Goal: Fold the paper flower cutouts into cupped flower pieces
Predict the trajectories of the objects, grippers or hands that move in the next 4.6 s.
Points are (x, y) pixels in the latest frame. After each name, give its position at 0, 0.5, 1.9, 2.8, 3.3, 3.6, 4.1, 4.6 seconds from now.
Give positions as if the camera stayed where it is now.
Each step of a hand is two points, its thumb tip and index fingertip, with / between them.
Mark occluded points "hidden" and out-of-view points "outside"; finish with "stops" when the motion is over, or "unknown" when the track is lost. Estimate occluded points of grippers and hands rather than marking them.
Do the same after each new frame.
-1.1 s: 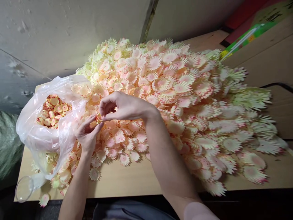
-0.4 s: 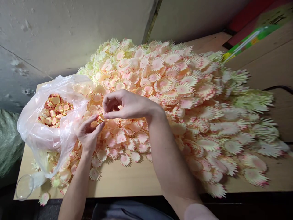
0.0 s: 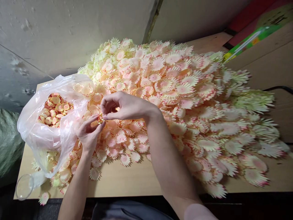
left hand: (104, 124)/(97, 117) (104, 124)/(97, 117) (96, 119)/(93, 118) (93, 120)/(94, 117) unknown
right hand: (105, 120)/(104, 115) (106, 119)/(105, 116) (110, 114)/(109, 111) (116, 91)/(123, 89) (104, 116)/(102, 113) (106, 106)/(104, 108) (101, 101)/(100, 102) (106, 99)/(108, 95)

